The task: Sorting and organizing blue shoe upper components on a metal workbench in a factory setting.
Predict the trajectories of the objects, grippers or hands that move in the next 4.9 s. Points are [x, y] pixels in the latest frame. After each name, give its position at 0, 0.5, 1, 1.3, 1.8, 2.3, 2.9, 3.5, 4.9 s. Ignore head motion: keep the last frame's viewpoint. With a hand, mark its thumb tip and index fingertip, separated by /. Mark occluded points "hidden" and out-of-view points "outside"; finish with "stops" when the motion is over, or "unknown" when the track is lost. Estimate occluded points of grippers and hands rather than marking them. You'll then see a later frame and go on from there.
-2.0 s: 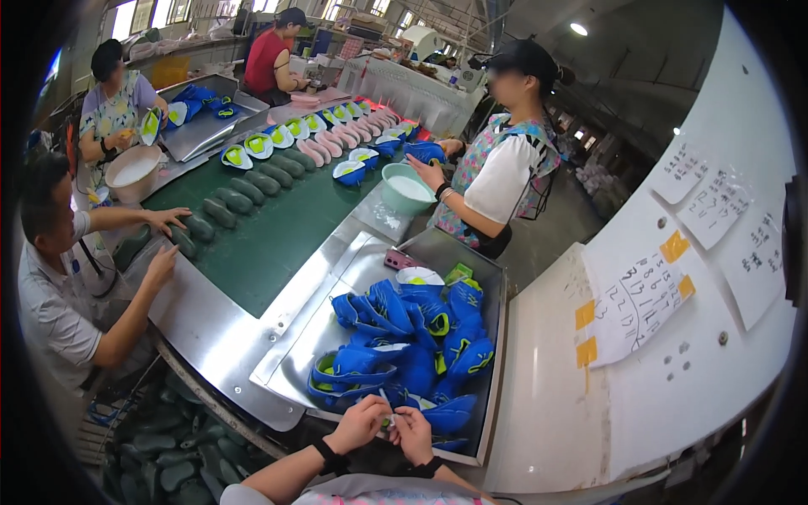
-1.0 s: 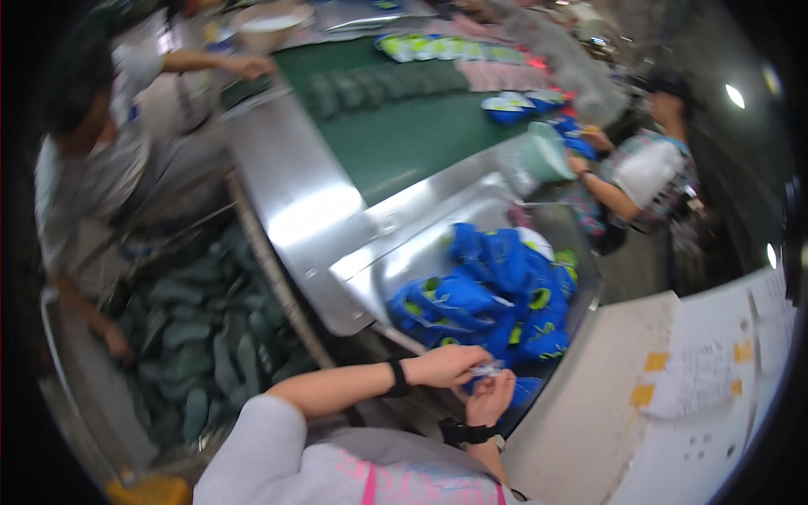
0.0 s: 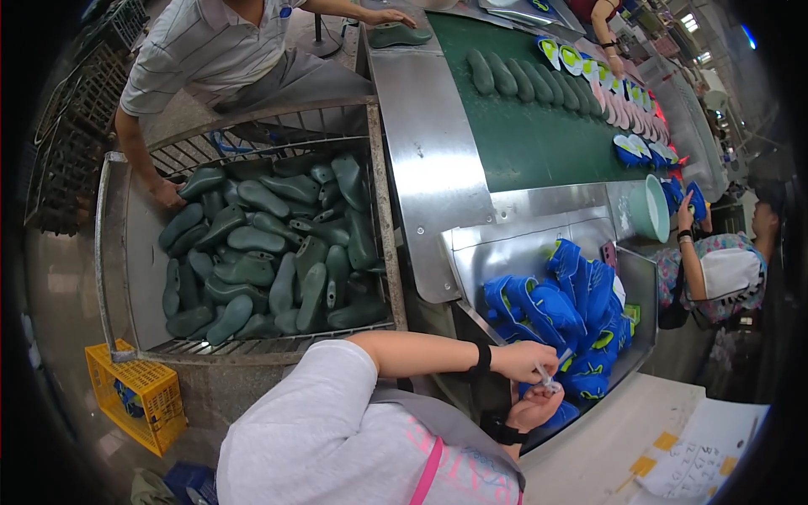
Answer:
white plastic tie strip: [548, 377] [546, 378] [533, 387] [528, 376] [529, 357] [534, 322] [540, 331] [500, 403] hidden
strung bundle of blue shoe uppers: hidden hidden hidden hidden outside outside outside [290, 493] outside
left hand: [542, 377]/[547, 371] [543, 375]/[548, 370] [533, 381]/[535, 375] [519, 376]/[521, 371] [531, 348]/[534, 341] [548, 316]/[559, 321] [556, 334]/[555, 322] [545, 406]/[551, 397] outside
right hand: [564, 393]/[552, 385] [559, 385]/[553, 381] [552, 386]/[548, 383] [551, 381]/[547, 377] [530, 370]/[530, 367] [395, 479]/[399, 476] outside outside outside

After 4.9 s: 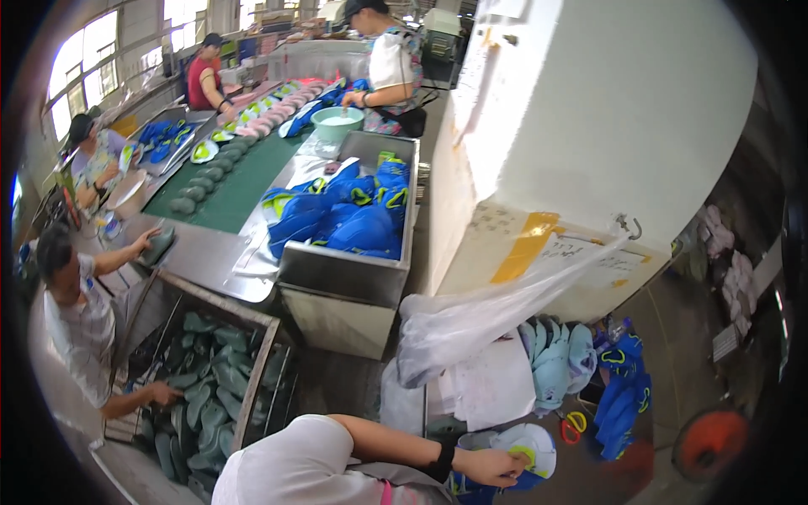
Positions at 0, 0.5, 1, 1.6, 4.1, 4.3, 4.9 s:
strung bundle of blue shoe uppers: [490, 477] outside outside hidden [38, 252] [50, 230] [81, 223]
long white plastic tie strip: hidden outside hidden hidden hidden [56, 262] [81, 185]
left hand: [510, 484]/[508, 478] outside unknown
right hand: [587, 439]/[583, 434] outside outside unknown

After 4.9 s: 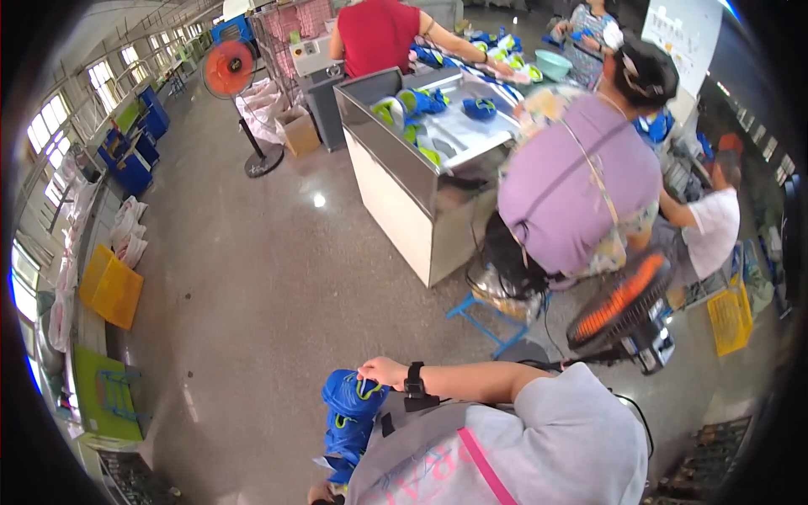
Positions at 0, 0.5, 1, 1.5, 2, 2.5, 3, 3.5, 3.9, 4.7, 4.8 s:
strung bundle of blue shoe uppers: [348, 423] [368, 74] [447, 111] [493, 80] [476, 103] [484, 113] stops
long white plastic tie strip: [524, 279] [448, 83] [422, 106] [432, 50] [441, 64] [450, 78] [460, 95] [398, 98] [404, 88] [419, 166] [415, 177]
left hand: [324, 480]/[323, 480] [301, 115]/[302, 119] [422, 82]/[425, 86] [455, 36]/[458, 43] [446, 60]/[447, 65] unknown
right hand: [355, 371]/[354, 378] [474, 74]/[466, 79] [464, 98]/[461, 104] [512, 56]/[508, 59] [454, 107]/[460, 88] [431, 152]/[434, 153] [427, 112]/[429, 113] [412, 111]/[414, 113] [392, 96]/[390, 100] [389, 226]/[384, 232] [378, 245]/[375, 249]

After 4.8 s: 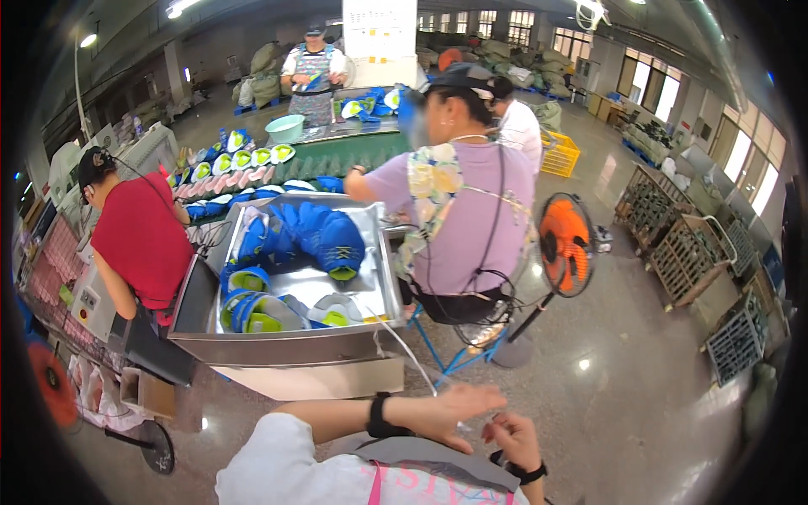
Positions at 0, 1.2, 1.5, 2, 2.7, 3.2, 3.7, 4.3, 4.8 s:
long white plastic tie strip: [423, 366] [637, 329] [664, 292] [628, 222] [605, 172] [581, 153] [559, 131] [539, 117] [520, 107]
left hand: [471, 443]/[504, 402] [636, 326]/[634, 332] [663, 292]/[659, 301] [629, 233]/[631, 238] [606, 177]/[607, 182] [582, 151]/[581, 154] [559, 129]/[560, 131] [540, 115]/[537, 116] [519, 104]/[517, 106]
right hand: [494, 427]/[494, 431] [646, 341]/[644, 342] [667, 289]/[666, 291] [636, 230]/[633, 227] [610, 180]/[609, 180] [581, 153]/[581, 153] [559, 131]/[560, 131] [540, 118]/[541, 120] [515, 107]/[516, 110]

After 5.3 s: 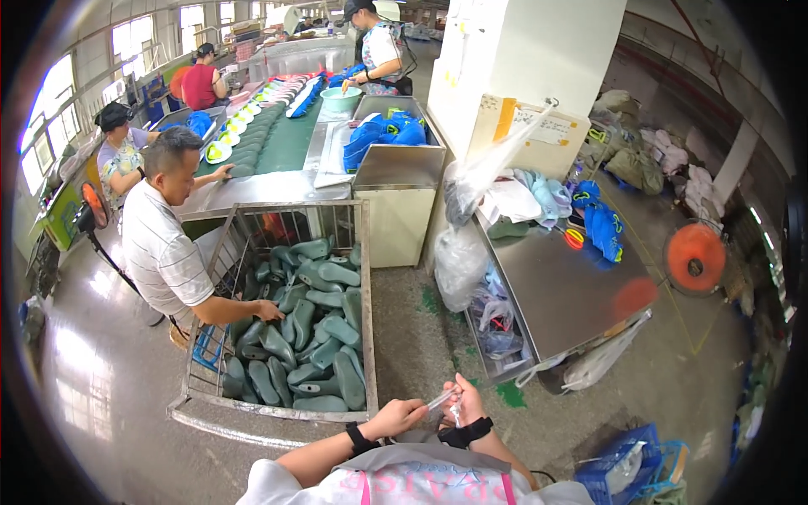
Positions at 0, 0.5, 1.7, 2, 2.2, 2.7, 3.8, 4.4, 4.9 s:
long white plastic tie strip: [444, 400] [481, 393] [561, 408] [581, 410] [596, 404] [612, 377] hidden hidden hidden
left hand: [427, 413]/[420, 417] [431, 413]/[432, 407] [566, 420]/[562, 411] [586, 404]/[585, 403] [597, 397]/[596, 402] [590, 333]/[590, 317] [552, 343]/[566, 313] [569, 361]/[585, 352] [479, 463]/[478, 457]
right hand: [459, 378]/[458, 391] [543, 372]/[538, 383] [574, 397]/[568, 401] [578, 412]/[582, 407] [589, 407]/[598, 400] [612, 370]/[611, 371] [587, 416]/[587, 410] outside outside

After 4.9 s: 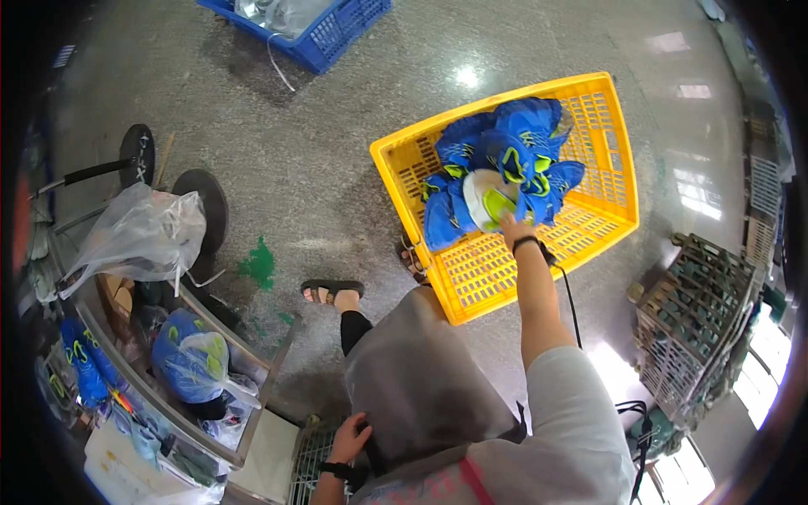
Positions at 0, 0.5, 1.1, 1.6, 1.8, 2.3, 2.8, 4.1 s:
tied ring of blue shoe uppers: [500, 170] [523, 218] hidden [145, 501] [159, 444] [165, 415] [155, 452] [176, 472]
left hand: [369, 428]/[363, 416] [357, 409]/[351, 398] [254, 478]/[222, 449] outside/[198, 484] [233, 483]/[219, 462] [202, 494]/outside [149, 445]/[161, 459] [244, 486]/[242, 495]
right hand: [505, 236]/[503, 218] [572, 190]/[570, 195] unknown

